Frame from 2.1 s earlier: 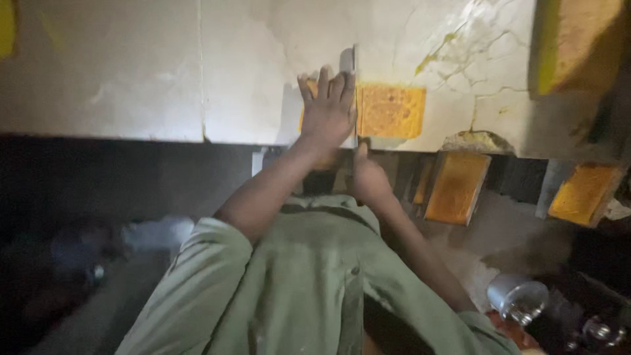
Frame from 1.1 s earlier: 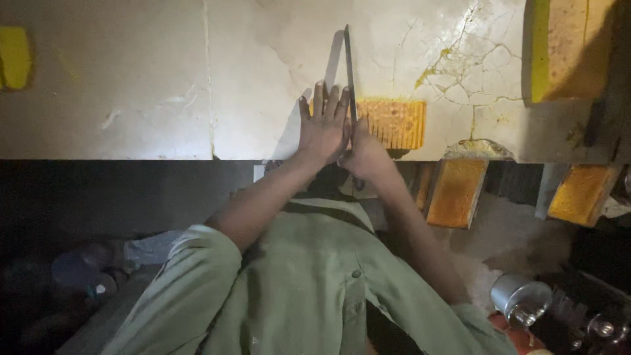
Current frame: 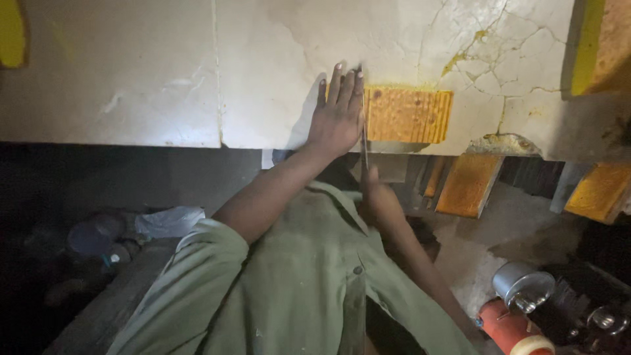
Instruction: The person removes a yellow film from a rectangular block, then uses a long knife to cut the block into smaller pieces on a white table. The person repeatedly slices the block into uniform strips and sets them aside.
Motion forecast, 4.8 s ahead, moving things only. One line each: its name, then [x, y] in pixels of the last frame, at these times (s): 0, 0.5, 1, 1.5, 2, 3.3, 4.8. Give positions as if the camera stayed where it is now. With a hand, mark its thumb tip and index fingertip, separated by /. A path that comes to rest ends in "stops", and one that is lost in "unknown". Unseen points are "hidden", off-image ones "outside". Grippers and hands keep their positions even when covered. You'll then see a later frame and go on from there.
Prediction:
long knife: [364, 133] [366, 145] [357, 67] [353, 112] [360, 146] [353, 80] [406, 103]
left hand: [360, 113]/[357, 75] [356, 111]/[353, 74] [348, 109]/[350, 73] [349, 112]/[346, 72] [345, 110]/[344, 72] [334, 104]/[330, 67] [324, 104]/[307, 84]
right hand: [362, 204]/[374, 171] [350, 209]/[369, 167] [349, 152]/[362, 123] [353, 182]/[365, 160] [342, 217]/[364, 188] [339, 160]/[359, 134] [367, 181]/[389, 161]

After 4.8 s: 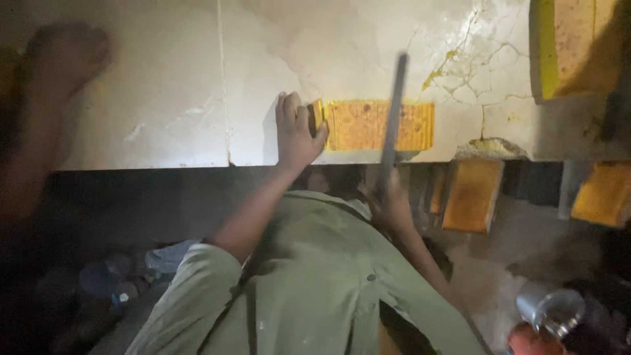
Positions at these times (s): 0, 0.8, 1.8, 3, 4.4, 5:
long knife: [393, 118] [425, 70] outside [476, 169] [467, 138] [480, 135]
golden rectangular cake block: [379, 125] [377, 122] outside stops
thin yellow cake end slice: [317, 114] outside stops
left hand: [320, 124]/[304, 108] [342, 151]/[331, 111] [187, 61]/[150, 44] [457, 163]/[470, 136] [390, 199]/[384, 167] unknown
right hand: [365, 191]/[384, 171] [418, 131]/[427, 122] outside [464, 215]/[478, 209] [465, 159]/[461, 152] [459, 180]/[459, 176]

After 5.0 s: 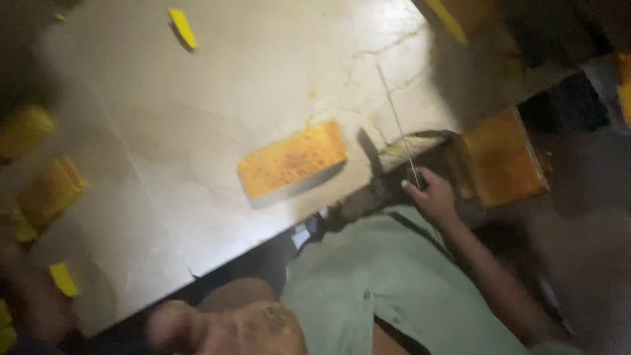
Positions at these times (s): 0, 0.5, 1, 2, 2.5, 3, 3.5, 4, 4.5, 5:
long knife: [400, 130] [381, 159] [370, 166] [354, 199] [362, 166] [324, 158] [352, 194] [316, 173] [305, 142] [323, 166]
golden rectangular cake block: [293, 160] [293, 160] [290, 169] [269, 195] stops
right hand: [403, 184]/[407, 177] [371, 214]/[379, 207] [378, 216]/[385, 214] [376, 249]/[379, 233] [375, 224]/[381, 206] [350, 214]/[358, 191] [370, 250]/[378, 228] [334, 233]/[343, 205] [332, 203]/[336, 178] [352, 226]/[350, 196]

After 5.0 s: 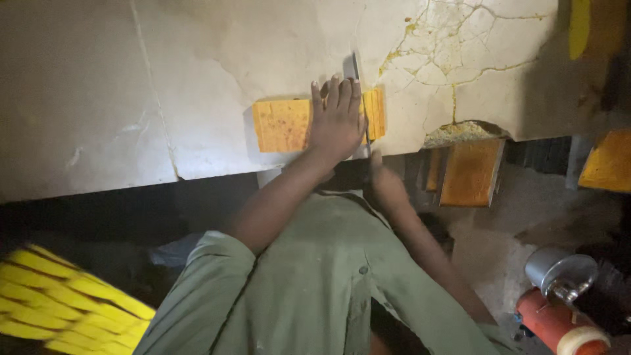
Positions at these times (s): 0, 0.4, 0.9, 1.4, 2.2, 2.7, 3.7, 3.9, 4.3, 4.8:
long knife: [364, 110] [369, 142] [353, 73] [356, 97] [345, 75] [347, 110] [336, 107] [350, 150] [327, 77] [333, 86]
left hand: [360, 117]/[352, 81] [357, 118]/[349, 84] [353, 114]/[345, 78] [351, 116]/[342, 82] [345, 114]/[335, 78] [343, 119]/[332, 85] [333, 117]/[323, 82] [335, 121]/[323, 85] [328, 116]/[318, 81] [328, 117]/[318, 81]
right hand: [368, 183]/[378, 154] [360, 208]/[378, 178] [352, 156]/[368, 131] [358, 173]/[372, 144] [344, 158]/[360, 128] [358, 184]/[368, 151] [339, 185]/[348, 148] [350, 220]/[362, 183] [332, 164]/[348, 136] [338, 165]/[352, 129]

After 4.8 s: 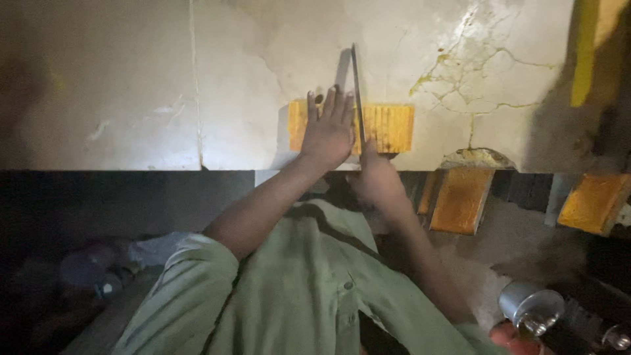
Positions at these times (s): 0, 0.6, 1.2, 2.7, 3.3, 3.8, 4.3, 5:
long knife: [359, 101] [354, 119] [348, 132] [339, 98] [335, 126] [341, 162] [324, 82] [320, 83]
left hand: [353, 128]/[350, 93] [350, 129]/[345, 93] [345, 130]/[340, 95] [332, 119]/[328, 84] [330, 123]/[324, 90] [328, 125]/[326, 90] [321, 123]/[318, 89] [317, 120]/[314, 87]
right hand: [352, 176]/[370, 143] [353, 195]/[365, 163] [353, 200]/[364, 177] [333, 170]/[348, 137] [339, 193]/[348, 171] [323, 230]/[347, 192] [322, 167]/[336, 139] [317, 167]/[331, 127]

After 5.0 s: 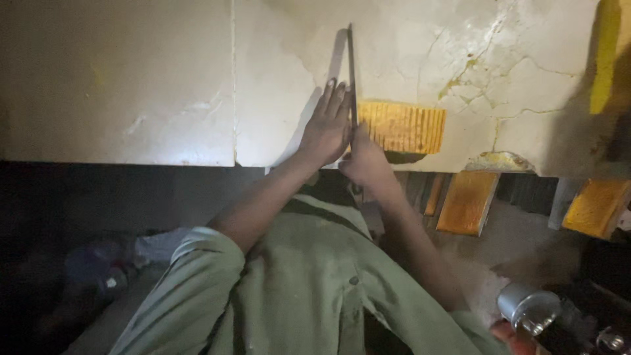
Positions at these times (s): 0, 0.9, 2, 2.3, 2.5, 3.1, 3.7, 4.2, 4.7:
long knife: [353, 84] [357, 162] [345, 98] [343, 137] [341, 152] [395, 127] [460, 86] [365, 46] outside
golden rectangular cake block: [386, 125] [386, 125] [386, 125] [386, 125] [386, 125] [386, 125] [386, 125] [313, 106] [87, 2]
thin yellow cake end slice: hidden hidden hidden hidden hidden [320, 112] outside outside hidden
left hand: [347, 121]/[346, 87] [345, 125]/[344, 90] [337, 120]/[338, 85] [335, 123]/[335, 90] [334, 125]/[334, 91] [328, 120]/[317, 103] [361, 48]/outside [287, 145]/[255, 104] [113, 56]/[18, 11]
right hand: [346, 167]/[361, 127] [342, 229]/[361, 196] [335, 171]/[351, 143] [334, 207]/[350, 171] [328, 225]/[346, 191] [367, 195]/[380, 176] [448, 149]/[455, 141] [368, 109]/[375, 99] [186, 27]/outside

